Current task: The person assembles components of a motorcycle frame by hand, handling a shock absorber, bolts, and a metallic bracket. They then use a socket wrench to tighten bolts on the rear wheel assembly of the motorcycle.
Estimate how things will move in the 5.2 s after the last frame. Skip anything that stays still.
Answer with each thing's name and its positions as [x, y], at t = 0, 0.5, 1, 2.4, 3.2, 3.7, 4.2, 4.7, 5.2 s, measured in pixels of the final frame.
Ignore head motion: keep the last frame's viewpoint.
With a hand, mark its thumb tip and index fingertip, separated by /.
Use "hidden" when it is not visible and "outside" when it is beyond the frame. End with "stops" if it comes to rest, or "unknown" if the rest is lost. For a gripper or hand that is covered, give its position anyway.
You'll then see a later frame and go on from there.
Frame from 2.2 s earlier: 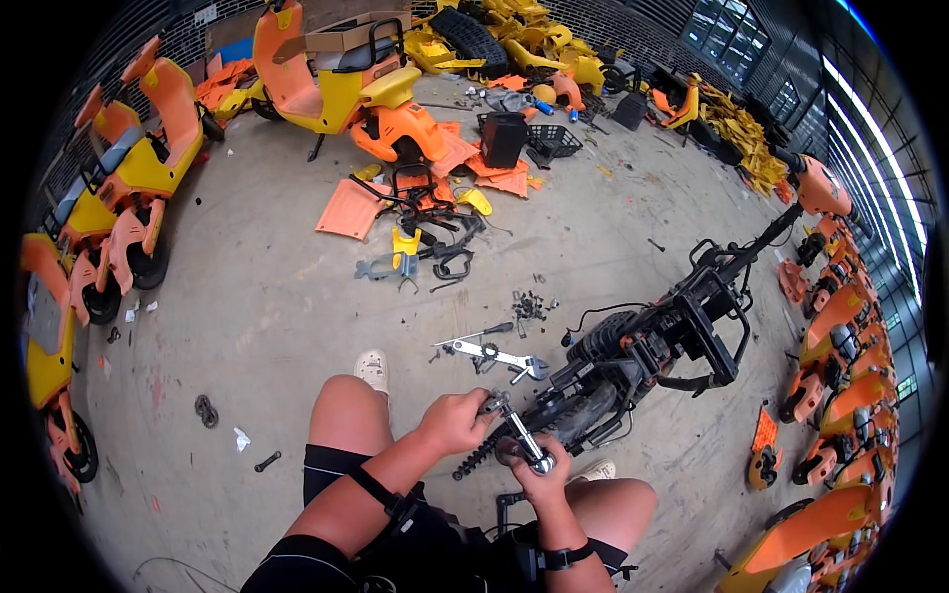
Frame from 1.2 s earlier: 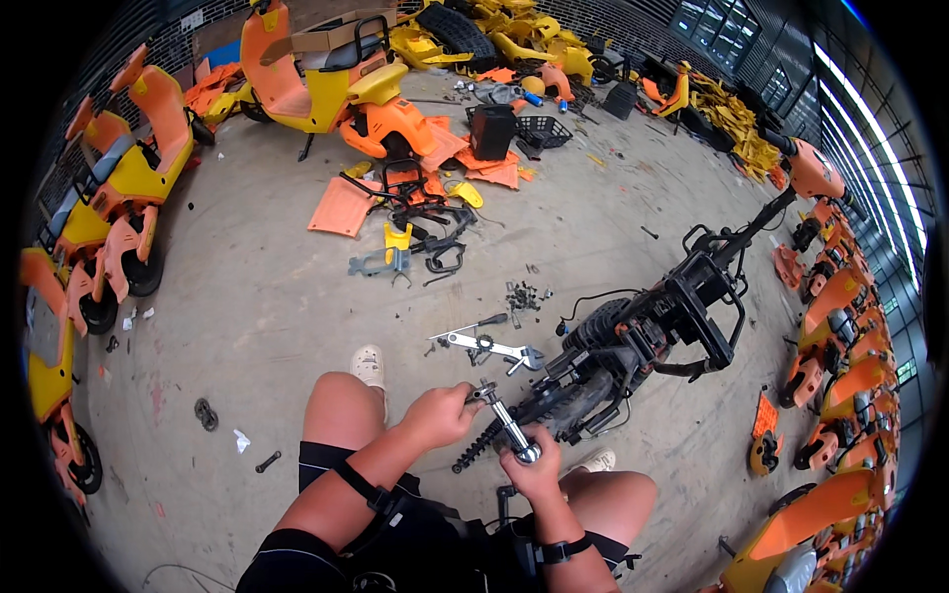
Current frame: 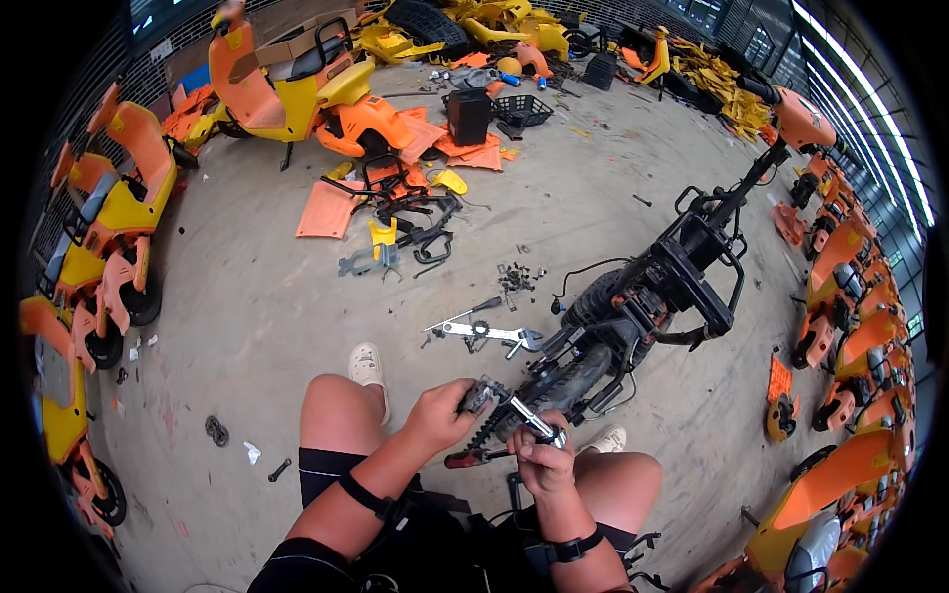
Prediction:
ratchet socket wrench with red handle: [544, 434] [559, 421] [513, 398] [457, 365] [502, 404] [556, 433] [591, 378] [597, 365] [590, 357]
small dark adjustable wrench: [472, 400] [406, 394] [267, 470] hidden hidden hidden hidden hidden hidden
left hand: [485, 404]/[475, 383] [417, 366]/[428, 364] [276, 460]/[281, 462] [333, 544]/[332, 538] [304, 423]/[303, 399] [440, 413]/[437, 400] [464, 367]/[463, 364] [495, 344]/[496, 337] [499, 346]/[497, 346]
right hand: [532, 450]/[543, 428] [554, 425]/[562, 401] [518, 394]/[522, 383] [502, 398]/[498, 395] [493, 399]/[501, 391] [545, 421]/[552, 418] [582, 376]/[586, 374] [587, 371]/[587, 370] [583, 362]/[584, 361]

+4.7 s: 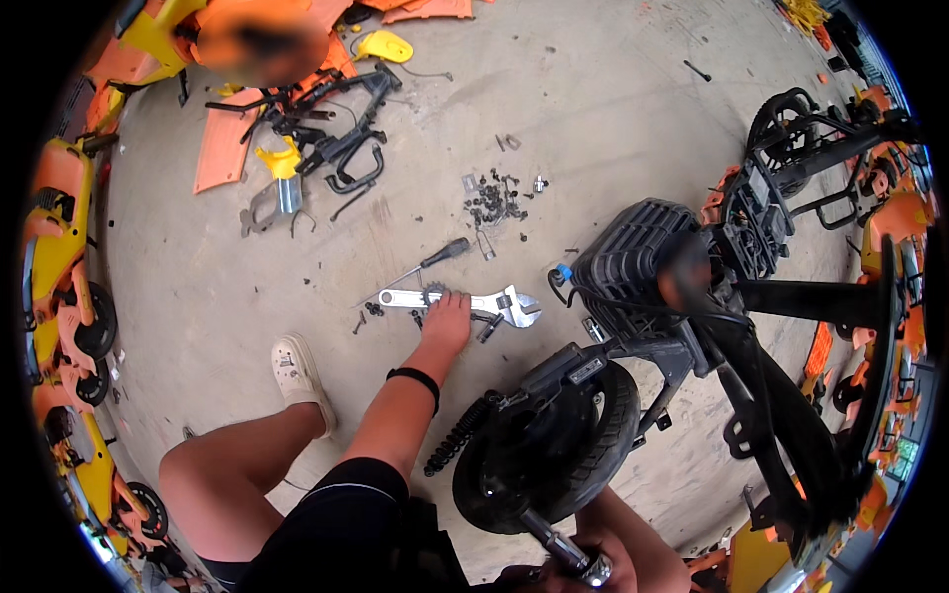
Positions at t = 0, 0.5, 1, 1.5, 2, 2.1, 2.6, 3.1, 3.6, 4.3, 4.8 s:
ratchet socket wrench with red handle: [581, 562] [574, 547] [572, 552] outside outside outside outside outside outside stops
large silver adjustable wrench: [463, 302] [459, 309] [473, 326] [280, 519] [353, 545] [357, 545] [362, 538] [366, 544] [359, 539] [355, 537] [349, 530]
left hand: [465, 313]/[467, 299] [474, 309]/[471, 306] [465, 350]/[455, 335] [283, 528]/[313, 507] [377, 548]/[383, 544] [381, 546]/[386, 544] [396, 538]/[397, 534] [401, 548]/[398, 540] [394, 538]/[388, 541] [389, 537]/[382, 539] [385, 531]/[377, 535]
right hand: [552, 588]/[562, 559] [546, 584]/[561, 546] [541, 565]/[555, 537] outside/[498, 585] outside outside outside outside outside outside/[452, 588] outside/[453, 592]

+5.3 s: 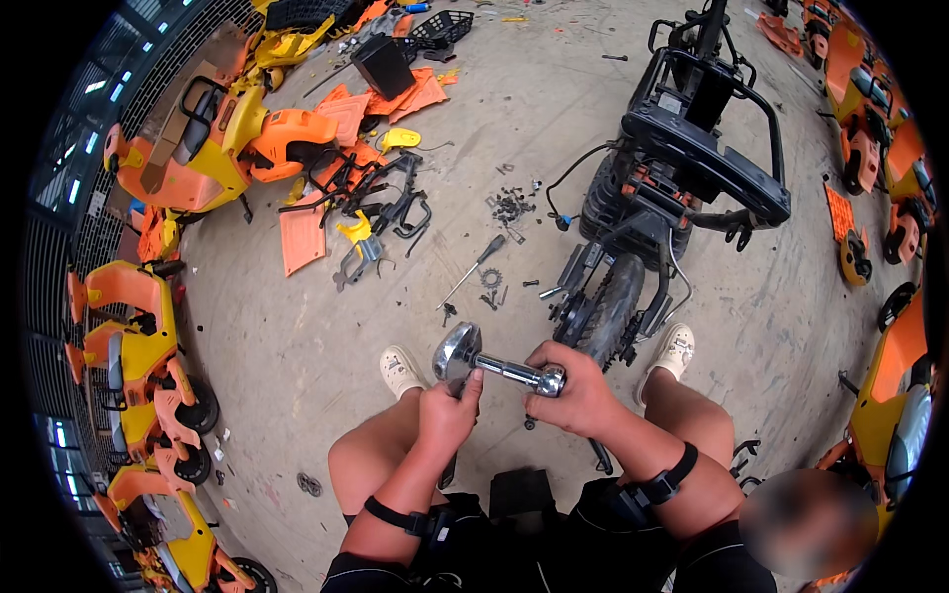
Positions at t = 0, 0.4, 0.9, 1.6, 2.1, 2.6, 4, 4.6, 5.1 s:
ratchet socket wrench with red handle: [544, 380] [545, 376] [540, 378] [554, 401] [539, 415] [543, 407] [474, 378] [438, 326] [449, 296]
large silver adjustable wrench: [454, 390] [455, 388] [453, 385] [453, 382] [457, 386] [456, 379] [420, 353] [444, 388] [453, 388]
left hand: [481, 374]/[476, 398] [479, 375]/[476, 398] [476, 370]/[471, 376] [478, 376]/[471, 370] [482, 384]/[476, 364] [471, 384]/[462, 364] [423, 349]/[413, 323] [454, 328]/[454, 349] [457, 327]/[457, 346]
right hand: [528, 402]/[533, 376] [529, 399]/[534, 374] [524, 397]/[532, 373] [532, 416]/[538, 389] [521, 420]/[524, 399] [518, 425]/[523, 398] [450, 360]/[472, 363] [433, 365]/[442, 296] [460, 332]/[474, 294]

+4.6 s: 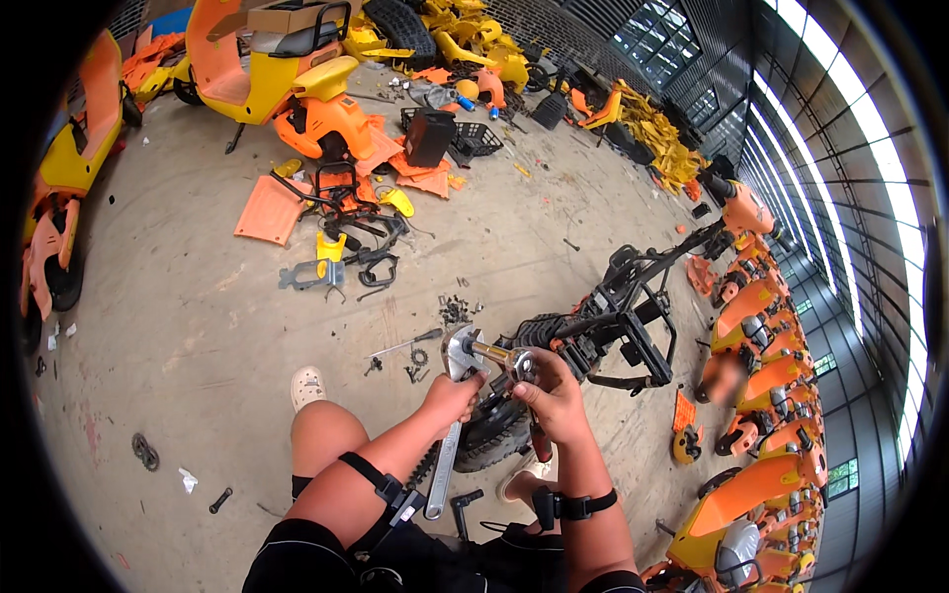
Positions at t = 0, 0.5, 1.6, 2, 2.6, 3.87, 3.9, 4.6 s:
ratchet socket wrench with red handle: [523, 368] [516, 355] [514, 360] [522, 385] [536, 423] [525, 460] [528, 457] [536, 472]
large silver adjustable wrench: [452, 415] [455, 418] [452, 423] [448, 405] [473, 385] [465, 417] stops
left hand: [485, 376]/[476, 390] [481, 377]/[475, 389] [483, 381]/[476, 394] [477, 376]/[471, 382] [488, 387]/[476, 369] [486, 425]/[487, 384] [487, 427]/[490, 386] [489, 426]/[501, 394]
right hand: [516, 388]/[526, 353] [513, 378]/[532, 360] [514, 384]/[529, 380] [503, 380]/[520, 366] [544, 395]/[538, 410] [557, 434]/[542, 441] [558, 440]/[544, 444] [547, 473]/[532, 465]

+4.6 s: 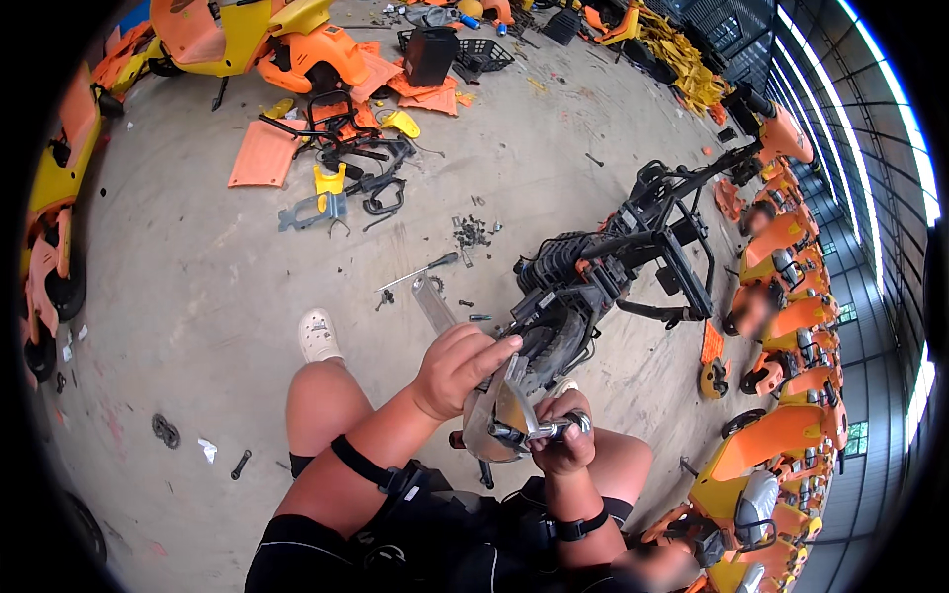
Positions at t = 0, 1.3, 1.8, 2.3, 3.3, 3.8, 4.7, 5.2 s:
ratchet socket wrench with red handle: [560, 428] [582, 410] [572, 422] [581, 404] [584, 404] [562, 408] [560, 422] [578, 403]
large silver adjustable wrench: [472, 371] [476, 373] [489, 363] [494, 355] [509, 344] [505, 336] [513, 352] [510, 350]
left hand: [504, 372]/[517, 334] [514, 364]/[512, 344] [517, 371]/[513, 362] [517, 369]/[507, 367] [528, 358]/[524, 344] [526, 349]/[517, 345] [526, 362]/[524, 344] [523, 366]/[518, 351]
right hand: [573, 430]/[556, 418] [558, 397]/[581, 390] [555, 404]/[576, 404] [565, 389]/[576, 390] [566, 388]/[570, 393] [555, 387]/[558, 392] [544, 408]/[560, 409] [556, 404]/[566, 396]

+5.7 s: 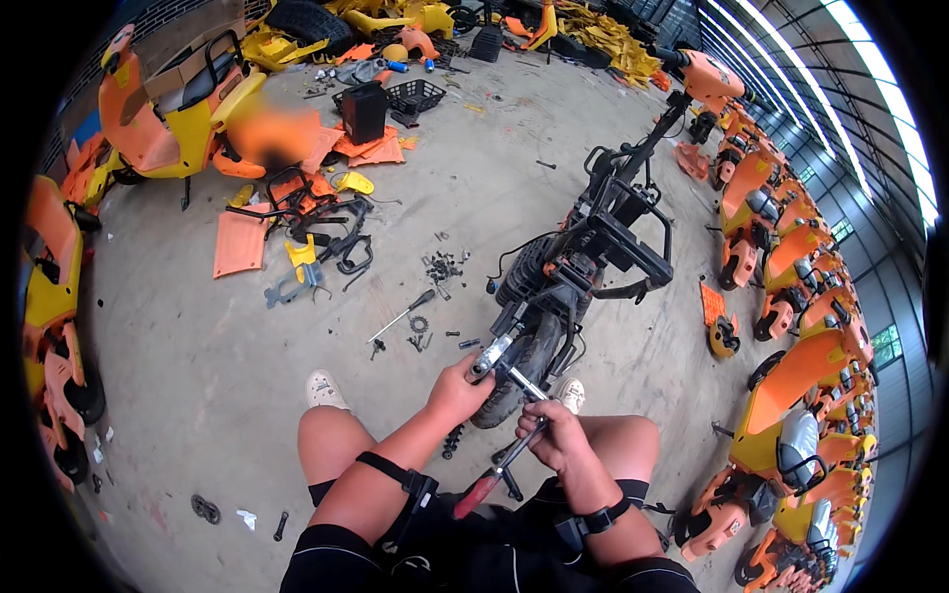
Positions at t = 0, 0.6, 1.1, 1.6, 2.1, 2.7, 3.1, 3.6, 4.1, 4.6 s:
ratchet socket wrench with red handle: [535, 414] [548, 416] [554, 402] [554, 403] [547, 413] [550, 404] [547, 405] [545, 405] [550, 407] [529, 421]

